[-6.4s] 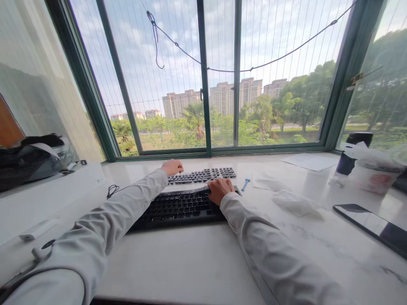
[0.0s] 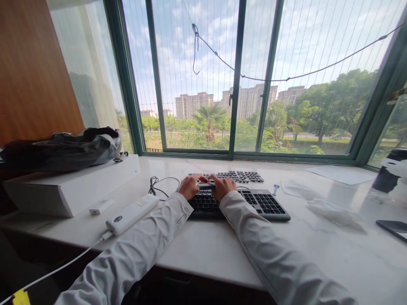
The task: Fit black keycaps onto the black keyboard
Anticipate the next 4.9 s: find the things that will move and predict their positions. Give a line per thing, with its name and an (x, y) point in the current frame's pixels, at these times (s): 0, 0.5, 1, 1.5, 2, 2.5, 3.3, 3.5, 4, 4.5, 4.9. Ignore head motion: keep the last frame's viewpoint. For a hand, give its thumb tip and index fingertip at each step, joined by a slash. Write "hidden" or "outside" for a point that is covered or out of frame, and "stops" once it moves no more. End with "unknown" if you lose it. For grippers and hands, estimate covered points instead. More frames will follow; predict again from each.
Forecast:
right hand: (214, 188)/(210, 179) (213, 187)/(210, 179) (214, 187)/(211, 180) (213, 185)/(211, 182) (213, 186)/(211, 181) (214, 187)/(211, 179) (210, 183)/(212, 183) (210, 183)/(212, 184) (210, 184)/(212, 185) (209, 185)/(212, 188) (210, 185)/(211, 188)

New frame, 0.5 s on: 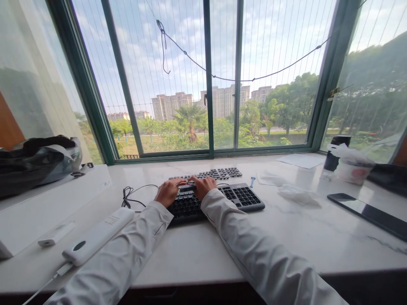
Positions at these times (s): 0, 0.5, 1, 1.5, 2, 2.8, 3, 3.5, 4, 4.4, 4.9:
right hand: (193, 188)/(190, 181) (194, 188)/(191, 182) (193, 187)/(192, 184) (194, 188)/(191, 183) (195, 189)/(191, 180) (190, 185)/(192, 185) (190, 185)/(193, 185) (190, 186)/(193, 187) stops

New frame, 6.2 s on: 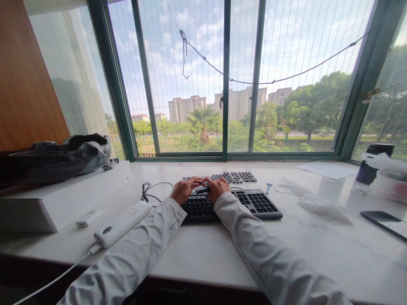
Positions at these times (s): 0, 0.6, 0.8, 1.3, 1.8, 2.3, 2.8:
long black keycap-like piece: (203, 190) (203, 190) (203, 189) (203, 189) (203, 190) (208, 186) (243, 191)
right hand: (210, 191)/(204, 183) (210, 191)/(204, 183) (209, 191)/(204, 182) (208, 191)/(204, 182) (208, 191)/(204, 183) (211, 184)/(208, 181) (246, 190)/(243, 187)

